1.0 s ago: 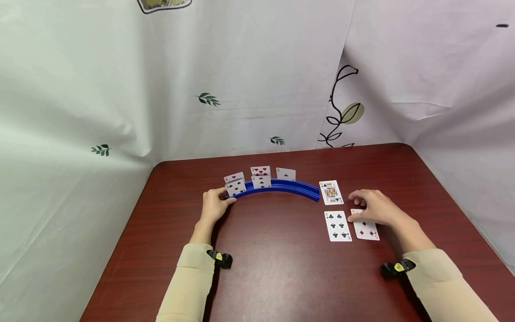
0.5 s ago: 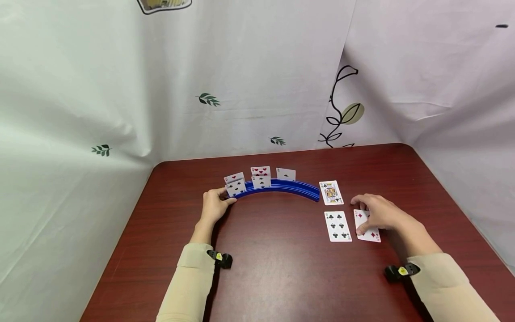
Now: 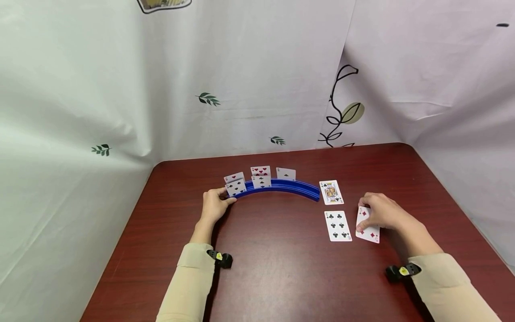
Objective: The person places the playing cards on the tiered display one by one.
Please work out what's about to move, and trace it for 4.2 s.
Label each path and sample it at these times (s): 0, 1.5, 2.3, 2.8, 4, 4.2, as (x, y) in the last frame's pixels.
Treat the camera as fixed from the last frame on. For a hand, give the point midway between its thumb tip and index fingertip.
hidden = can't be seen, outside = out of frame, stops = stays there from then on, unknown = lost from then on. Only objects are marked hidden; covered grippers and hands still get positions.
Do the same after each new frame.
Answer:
four of diamonds playing card: (368, 224) (355, 188) (341, 178) (334, 176) (318, 178) (315, 179)
right hand: (358, 223) (360, 183) (346, 173) (339, 171) (323, 175) (320, 177)

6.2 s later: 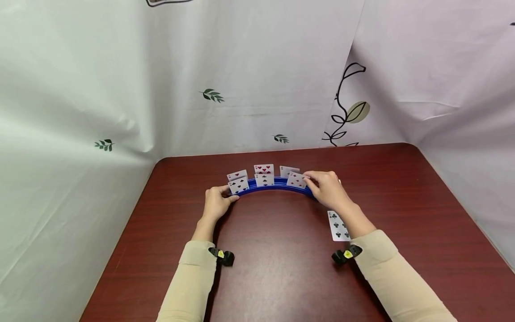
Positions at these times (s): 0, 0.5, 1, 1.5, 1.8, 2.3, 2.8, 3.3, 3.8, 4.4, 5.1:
king of clubs playing card: (336, 192) (336, 192) (336, 192) (336, 192) (336, 192) (336, 192) (336, 192) (335, 192) (335, 191) (337, 188) (334, 175)
right hand: (300, 179) (294, 178) (292, 178) (296, 180) (305, 178) (318, 176) (329, 180) (334, 184) (335, 188) (337, 181) (338, 170)

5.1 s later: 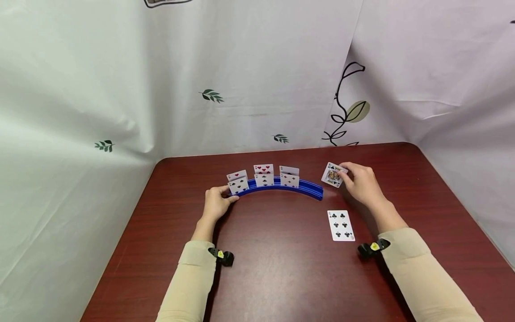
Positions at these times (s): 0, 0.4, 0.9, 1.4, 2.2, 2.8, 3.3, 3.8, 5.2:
king of clubs playing card: (334, 175) (331, 174) (326, 172) (321, 173) (314, 175) stops
right hand: (338, 170) (336, 168) (330, 167) (324, 167) (315, 171) (315, 177) (321, 187) (327, 201) (340, 221)

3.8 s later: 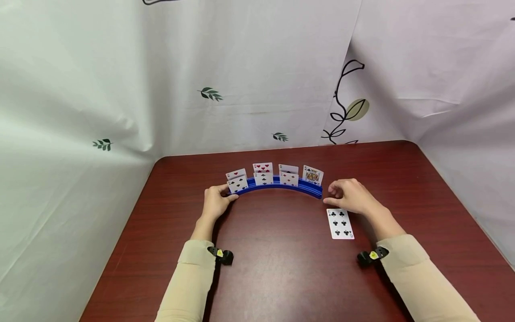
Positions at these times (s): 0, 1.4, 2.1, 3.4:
six of clubs playing card: (340, 224) (342, 223) (337, 207) (316, 181)
right hand: (326, 199) (340, 219) (334, 202) (321, 178)

